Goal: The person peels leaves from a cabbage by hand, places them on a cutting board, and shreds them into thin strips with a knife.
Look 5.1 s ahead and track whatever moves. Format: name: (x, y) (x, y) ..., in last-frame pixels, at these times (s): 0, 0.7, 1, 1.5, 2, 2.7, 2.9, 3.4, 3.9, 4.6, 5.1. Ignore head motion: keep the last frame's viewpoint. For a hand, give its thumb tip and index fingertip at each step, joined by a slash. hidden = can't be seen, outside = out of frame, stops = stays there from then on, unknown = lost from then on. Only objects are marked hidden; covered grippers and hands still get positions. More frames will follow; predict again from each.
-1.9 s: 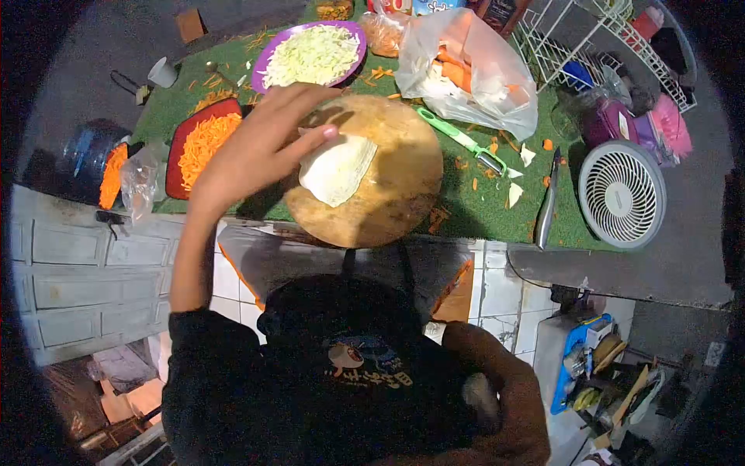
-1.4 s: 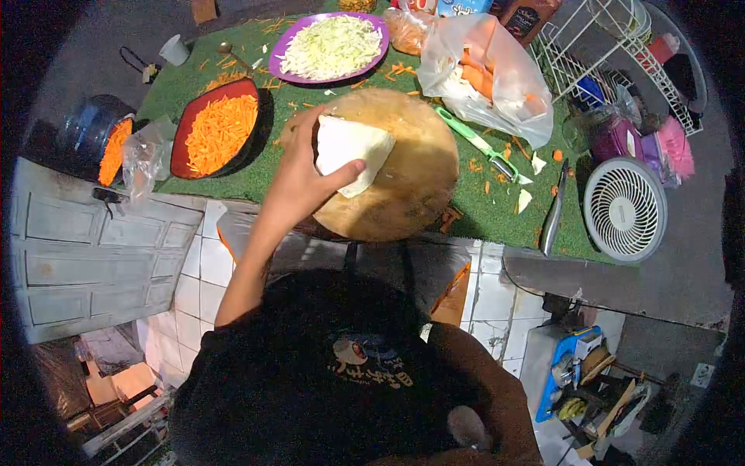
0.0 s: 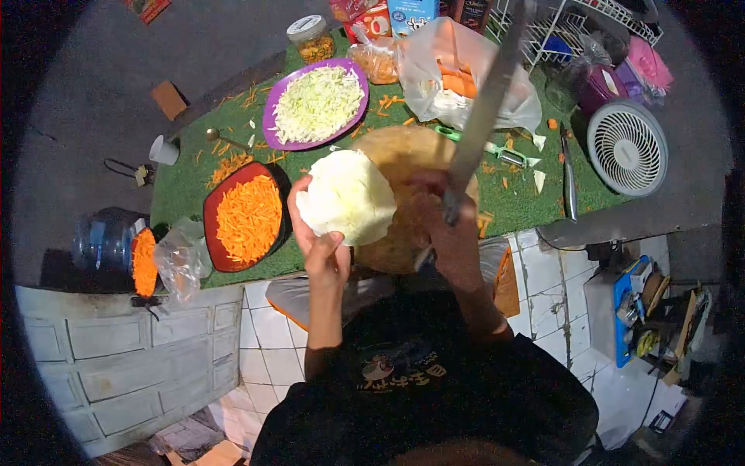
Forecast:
large kitchen knife: (477, 128) (441, 135) (451, 136) (514, 157) (531, 166) (553, 151) (532, 130) (484, 104) (507, 100) (543, 102) (550, 108)
cabbage wedge: (347, 198) (351, 195) (359, 196) (387, 168) (380, 167) (368, 188) (377, 176) (369, 155) (361, 167) (322, 151) (329, 145)
layered cabbage leaves: hidden hidden hidden hidden hidden hidden hidden hidden (422, 124) (438, 140) (423, 150)
left hand: (339, 234)/(304, 174) (333, 233)/(307, 172) (342, 238)/(318, 174) (372, 199)/(318, 160) (402, 194)/(336, 139) (358, 214)/(351, 150) (342, 193)/(351, 143) (383, 167)/(329, 141) (390, 181)/(344, 140) (334, 159)/(292, 148) (333, 151)/(298, 132)
right hand: (419, 193)/(420, 183) (385, 201)/(389, 178) (397, 191)/(408, 168) (415, 185)/(429, 176) (416, 193)/(430, 185) (449, 176)/(461, 176) (420, 171)/(434, 173) (403, 143)/(425, 143) (452, 115)/(465, 119) (479, 120)/(488, 123) (464, 136)/(473, 145)

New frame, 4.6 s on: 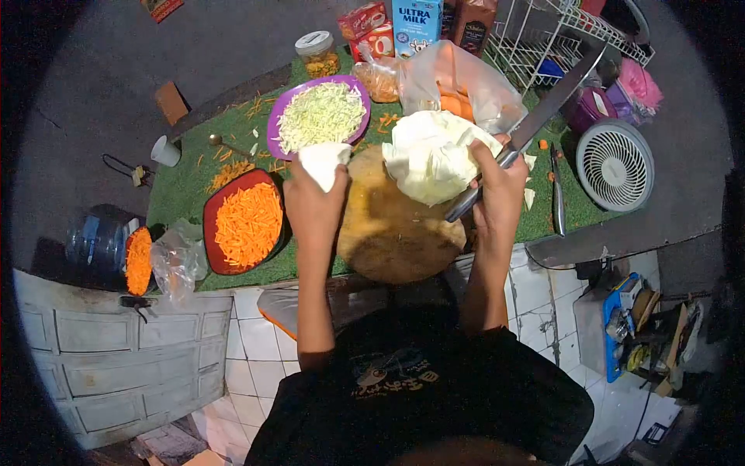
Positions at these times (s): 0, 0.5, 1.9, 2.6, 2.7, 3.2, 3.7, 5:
large kitchen knife: (533, 122) (540, 128) (472, 165) (406, 207) (407, 205) (402, 214) (412, 212) (444, 192)
layered cabbage leaves: (435, 156) (420, 165) (414, 205) (422, 202) (424, 202) (436, 208) (441, 209) (441, 215)
left hand: (337, 171)/(296, 158) (337, 163)/(304, 142) (394, 234)/(370, 199) (395, 231)/(370, 193) (395, 231)/(371, 194) (395, 234)/(373, 195) (385, 228)/(369, 197) (370, 217)/(345, 194)
right hand: (474, 138)/(483, 142) (460, 153)/(468, 162) (472, 207)/(472, 224) (425, 271)/(430, 264) (422, 274)/(429, 268) (414, 279)/(424, 268) (410, 280)/(420, 265) (451, 240)/(456, 257)

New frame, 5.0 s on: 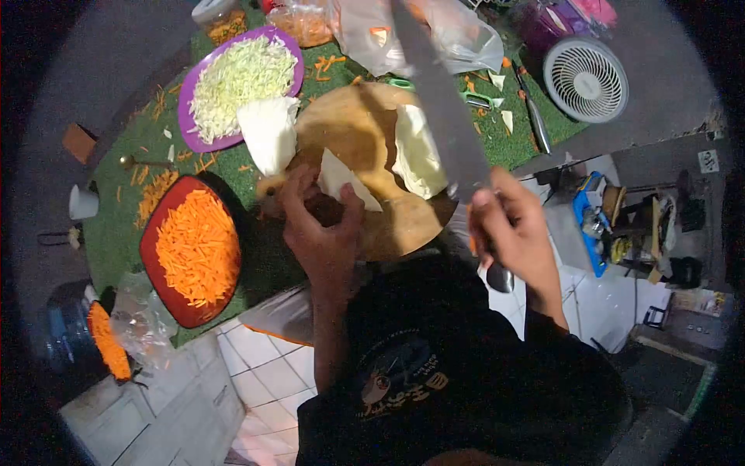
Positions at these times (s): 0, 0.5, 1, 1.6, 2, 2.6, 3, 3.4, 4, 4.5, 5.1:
large kitchen knife: (452, 134) (584, 137) (576, 132) (537, 133) (544, 126) (531, 86) (528, 100) (538, 131) stops
layered cabbage leaves: (419, 151) (419, 151) (419, 151) (419, 151) (419, 151) (423, 151) (381, 186) (381, 189) (393, 182) (386, 189) (376, 106)
small cabbage stem piece: (343, 181) (316, 189) (412, 156) (500, 116) (496, 92) stops
left hand: (347, 187)/(305, 168) (330, 191)/(295, 171) (459, 148)/(455, 113) (529, 108)/(536, 80) (552, 97)/(541, 82) (443, 139)/(400, 106) (374, 177)/(365, 136) (372, 194)/(356, 151) (360, 186)/(331, 152) (375, 190)/(367, 162) (322, 249)/(315, 236)
right hand: (474, 193)/(482, 211) (574, 153)/(561, 154) (567, 151)/(555, 152) (535, 164)/(530, 160) (541, 164)/(539, 161) (531, 121)/(535, 106) (522, 126)/(527, 103) (412, 186)/(404, 170) (424, 150)/(427, 154) (415, 189)/(405, 150) (415, 143)/(399, 125)

